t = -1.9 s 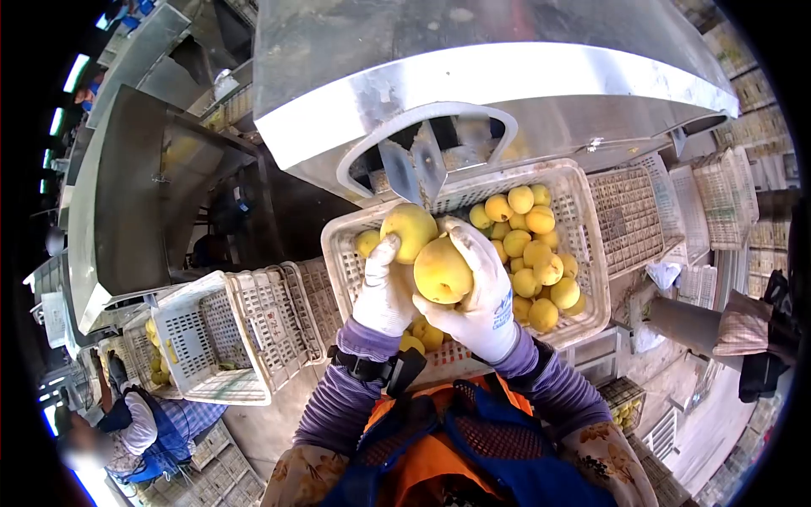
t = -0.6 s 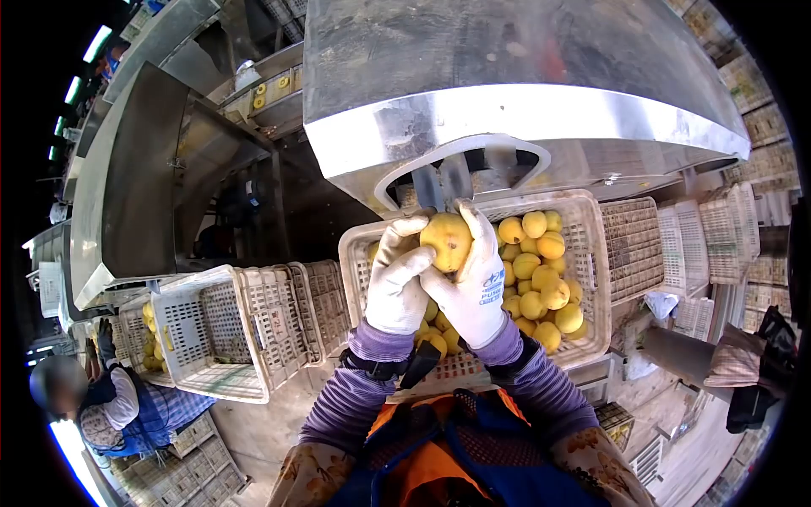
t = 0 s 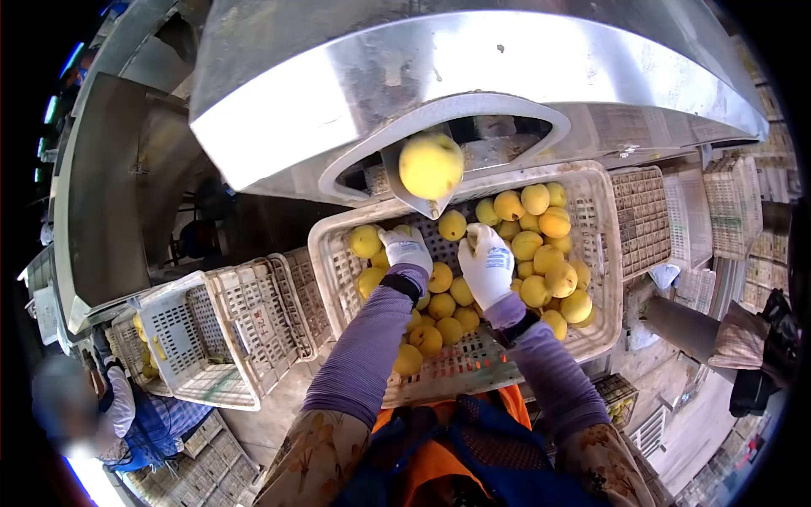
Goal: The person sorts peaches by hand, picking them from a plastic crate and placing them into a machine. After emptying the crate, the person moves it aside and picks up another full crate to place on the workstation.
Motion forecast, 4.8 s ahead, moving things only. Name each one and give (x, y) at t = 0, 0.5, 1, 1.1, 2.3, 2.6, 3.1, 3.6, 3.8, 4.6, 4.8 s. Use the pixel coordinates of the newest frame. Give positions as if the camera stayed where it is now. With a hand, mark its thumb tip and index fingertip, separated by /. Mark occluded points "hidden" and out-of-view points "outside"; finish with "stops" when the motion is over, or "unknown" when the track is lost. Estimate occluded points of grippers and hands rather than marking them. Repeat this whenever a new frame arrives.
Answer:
yellow peach: (452, 226) (457, 227) (496, 266) (491, 268) hidden hidden hidden hidden hidden hidden hidden
yellow peach: hidden (410, 230) (389, 276) (383, 285) (412, 140) hidden hidden hidden hidden hidden hidden
yellow peach: hidden hidden hidden hidden hidden (458, 218) (451, 219) (481, 284) (445, 200) hidden hidden
yellow peach: hidden hidden hidden hidden hidden hidden (384, 233) (408, 269) (378, 237) (411, 258) (406, 149)
yellow peach: hidden hidden hidden hidden hidden hidden hidden (424, 345) (407, 305) (393, 291) (389, 287)
left hand: (418, 253)/(408, 230) (423, 235)/(407, 218) (348, 307)/(359, 218) (335, 320)/(351, 224) (380, 248)/(361, 224) (399, 251)/(369, 231) (396, 239)/(367, 232) (403, 294)/(407, 247) (384, 270)/(366, 215) (417, 279)/(358, 232) (361, 257)/(348, 219)
right hand: (457, 244)/(471, 227) (441, 244)/(466, 209) (443, 298)/(527, 203) (442, 310)/(519, 196) (388, 165)/(447, 109) (461, 237)/(469, 218) (443, 232)/(458, 208) (459, 314)/(523, 242) (424, 234)/(477, 172) (384, 297)/(436, 202) (386, 170)/(436, 112)

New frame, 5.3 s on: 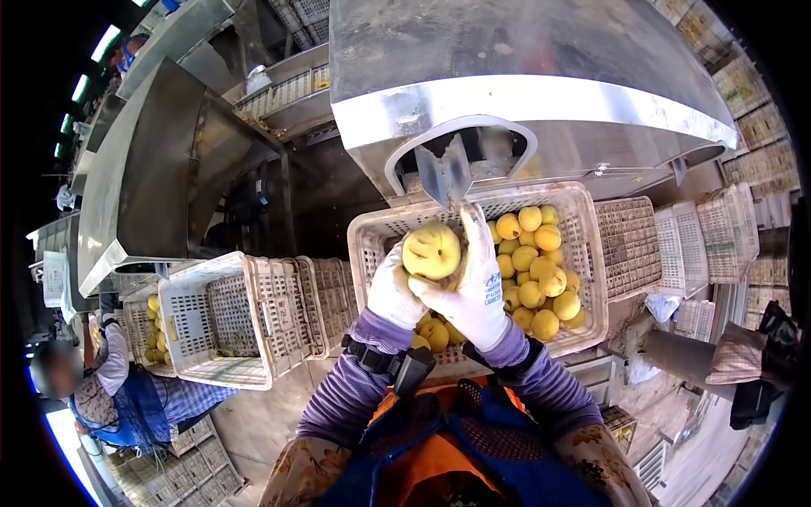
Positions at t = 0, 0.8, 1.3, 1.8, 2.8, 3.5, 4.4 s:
yellow peach: (436, 247) (436, 247) (429, 236) (425, 212) (436, 156) hidden hidden
yellow peach: hidden (459, 258) (451, 258) (475, 237) hidden hidden hidden
yellow peach: hidden hidden hidden hidden (448, 273) (443, 279) (438, 171)
left hand: (403, 235)/(423, 220) (421, 255)/(396, 243) (439, 241)/(415, 234) (409, 219)/(416, 195) (395, 224)/(388, 218) (431, 289)/(426, 265) (370, 229)/(400, 223)
right hand: (417, 281)/(458, 209) (419, 152)/(454, 130) (459, 266)/(457, 249) (455, 262)/(486, 200) (421, 169)/(456, 132) (442, 295)/(443, 267) (424, 185)/(457, 143)

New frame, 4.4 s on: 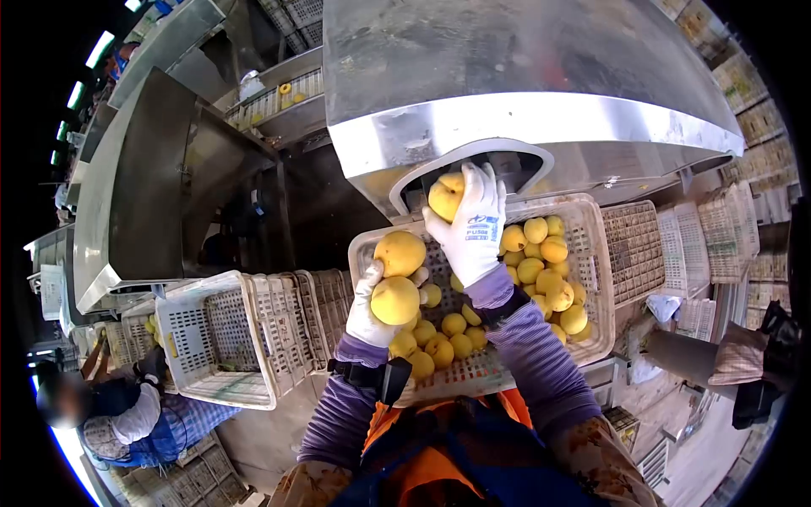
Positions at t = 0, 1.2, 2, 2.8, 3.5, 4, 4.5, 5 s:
yellow peach: (395, 300) (427, 266) (443, 163) hidden hidden hidden hidden hidden
yellow peach: hidden hidden (430, 291) (435, 266) (411, 255) (454, 198) hidden hidden
yellow peach: hidden hidden hidden hidden hidden hidden (454, 322) (445, 290)
left hand: (375, 257)/(406, 247) (396, 253)/(418, 239) (428, 263)/(403, 256) (421, 257)/(431, 249) (390, 266)/(401, 223) (405, 253)/(398, 223) (438, 365)/(452, 345) (440, 348)/(447, 329)
right hand: (430, 206)/(467, 162) (429, 197)/(470, 147) (425, 170)/(455, 140) (456, 290)/(486, 238) (422, 184)/(461, 137) (429, 206)/(469, 165) (462, 315)/(456, 306) (453, 306)/(446, 281)

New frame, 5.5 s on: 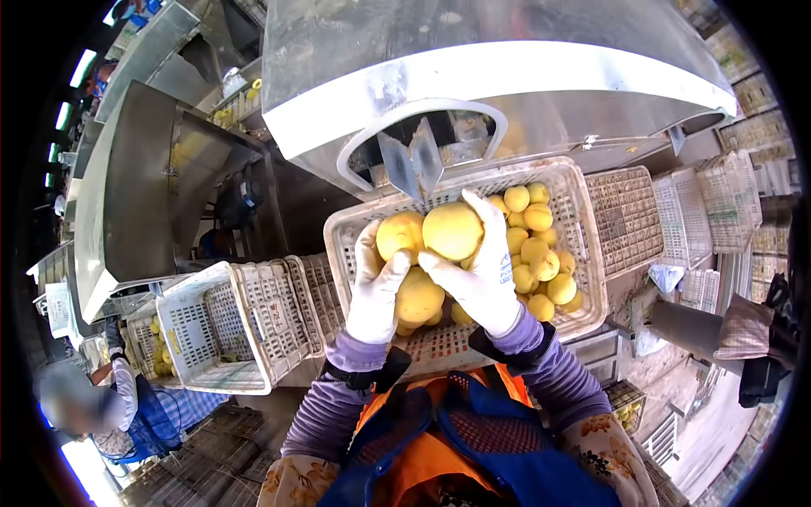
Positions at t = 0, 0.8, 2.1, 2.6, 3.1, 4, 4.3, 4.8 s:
yellow peach: (400, 237) (360, 233) hidden hidden hidden hidden hidden hidden
yellow peach: (417, 294) (362, 291) (400, 206) hidden hidden hidden hidden hidden
yellow peach: hidden hidden hidden (415, 263) (405, 250) (375, 224) (390, 230) hidden
left hand: (405, 252)/(389, 221) (335, 252)/(352, 214) (346, 224)/(381, 205) (416, 276)/(407, 251) (403, 242)/(401, 240) (342, 232)/(381, 208) (350, 230)/(376, 210) (401, 255)/(381, 247)
right hand: (428, 263)/(465, 193) (375, 194)/(406, 127) (390, 223)/(413, 166) (431, 239)/(425, 223) (428, 269)/(434, 224) (374, 215)/(417, 139) (375, 261)/(405, 187) (374, 147)/(410, 111)

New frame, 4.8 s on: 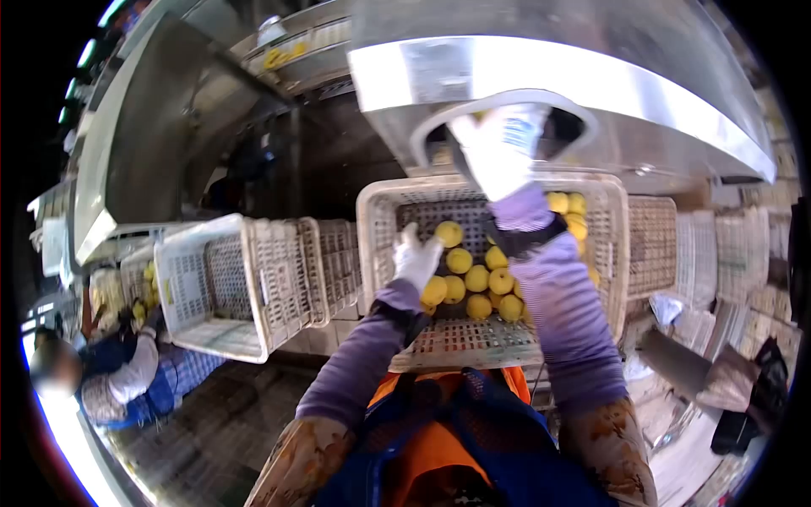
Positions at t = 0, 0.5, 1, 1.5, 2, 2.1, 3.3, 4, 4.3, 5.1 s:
yellow peach: (449, 233) (451, 229) (464, 248) (476, 134) hidden hidden hidden hidden hidden hidden
yellow peach: hidden (419, 272) (410, 253) (423, 222) (449, 239) (454, 238) hidden hidden hidden hidden
yellow peach: hidden hidden hidden hidden hidden hidden (477, 243) (483, 118) hidden hidden
yellow peach: hidden hidden hidden hidden hidden hidden (441, 248) (436, 206) (479, 209) hidden
left hand: (435, 239)/(413, 226) (442, 285)/(434, 273) (401, 248)/(401, 224) (385, 206)/(411, 188) (407, 210)/(430, 169) (413, 190)/(436, 161) (441, 237)/(438, 232) (405, 202)/(425, 172) (395, 210)/(457, 181) (458, 300)/(458, 275)
right hand: (448, 122)/(494, 94) (439, 237)/(465, 222) (445, 274)/(474, 215) (451, 143)/(503, 110) (436, 276)/(475, 180) (434, 268)/(480, 186) (467, 261)/(482, 222) (450, 133)/(504, 93) (439, 248)/(512, 176) (475, 258)/(471, 249)

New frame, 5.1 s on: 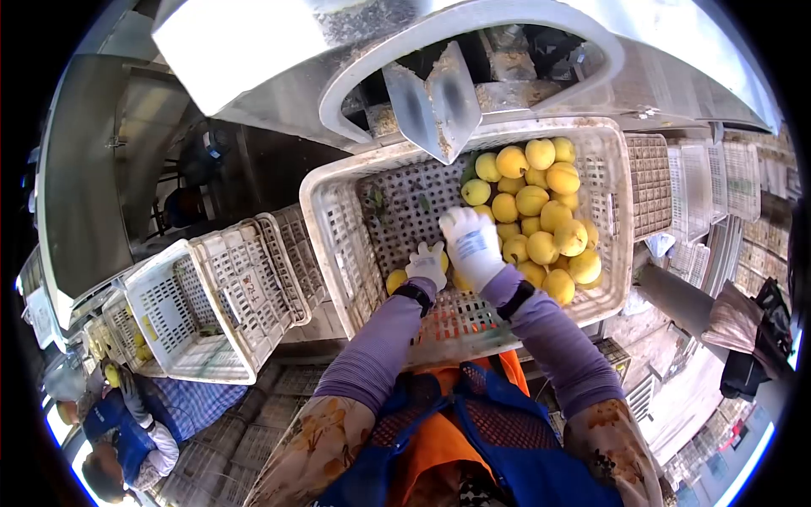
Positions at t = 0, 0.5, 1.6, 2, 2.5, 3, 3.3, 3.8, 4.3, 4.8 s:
yellow peach: (441, 262) (392, 238) (372, 218) (423, 66) hidden hidden hidden hidden hidden hidden
yellow peach: (463, 281) (463, 281) (463, 281) (463, 281) (450, 274) (485, 287) (435, 118) hidden hidden hidden
yellow peach: hidden hidden (399, 270) (399, 270) (391, 237) (412, 277) (372, 244) (410, 248) hidden hidden
yellow peach: (397, 281) (397, 281) (397, 281) (397, 281) (397, 281) (397, 281) (397, 281) (397, 281) (397, 266) (397, 247)
orange-yellow peach: (512, 162) (512, 162) (512, 162) (512, 162) (512, 162) (512, 162) (512, 162) (512, 162) (482, 179) (444, 201)
left hand: (442, 274)/(437, 246) (367, 225)/(395, 214) (311, 191)/(380, 163) (383, 205)/(371, 207) (405, 234)/(384, 235) (359, 242)/(400, 211) (330, 211)/(365, 178) (329, 216)/(372, 158) (420, 281)/(399, 268) (390, 233)/(393, 225)
right hand: (453, 232)/(447, 223) (434, 273)/(442, 209) (390, 190)/(473, 65) (375, 86)/(460, 24) (453, 281)/(447, 257) (448, 290)/(490, 207) (406, 132)/(458, 58) (382, 248)/(445, 130) (517, 145)/(555, 114) (500, 211)/(515, 182)

